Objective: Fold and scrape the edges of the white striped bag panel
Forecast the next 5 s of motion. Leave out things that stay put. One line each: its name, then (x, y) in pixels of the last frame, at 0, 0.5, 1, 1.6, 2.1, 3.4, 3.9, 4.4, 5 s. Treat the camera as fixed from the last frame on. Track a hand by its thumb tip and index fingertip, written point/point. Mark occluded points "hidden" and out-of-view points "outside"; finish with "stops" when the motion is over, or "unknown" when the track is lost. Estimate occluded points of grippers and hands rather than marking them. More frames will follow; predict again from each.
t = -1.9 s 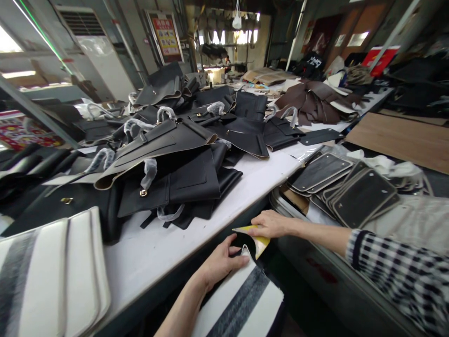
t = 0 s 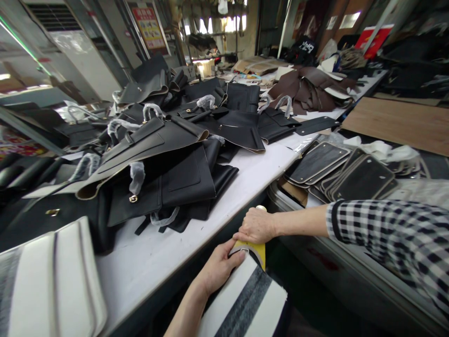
white bag panel with dark stripe: (244, 302) (243, 305) (238, 310) (230, 323) outside hidden hidden outside outside
yellow curved scraper: (255, 244) (256, 248) (260, 257) (271, 260) (254, 250) outside outside outside outside
left hand: (246, 253)/(250, 246) (245, 253)/(249, 250) (247, 256)/(245, 262) (240, 257)/(245, 256) (237, 257)/(239, 266) unknown
right hand: (234, 237)/(247, 236) (236, 237)/(248, 237) (239, 242)/(252, 245) (249, 242)/(266, 252) (242, 236)/(253, 240) outside outside outside outside

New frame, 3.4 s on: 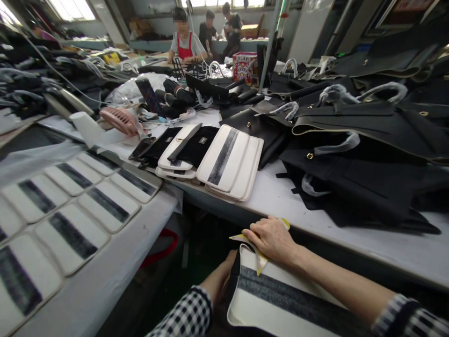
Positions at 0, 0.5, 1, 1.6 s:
yellow curved scraper: (258, 251) (248, 247) (247, 247) (252, 248)
right hand: (244, 230)/(255, 240) (229, 234)/(243, 236) (227, 241)/(238, 238) (231, 244)/(243, 238)

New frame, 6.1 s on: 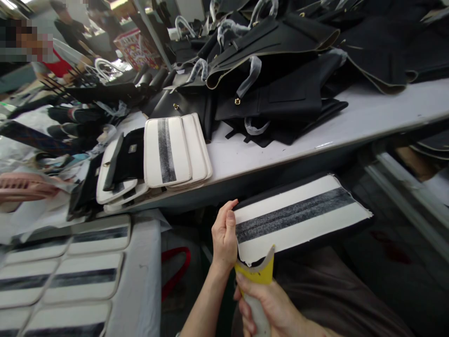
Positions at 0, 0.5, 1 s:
yellow curved scraper: (255, 279) (261, 267) (274, 277)
left hand: (230, 212)/(237, 203) (232, 209)/(237, 203) (235, 200)/(239, 206)
right hand: (238, 273)/(236, 297) (241, 264)/(242, 289) (263, 276)/(254, 297)

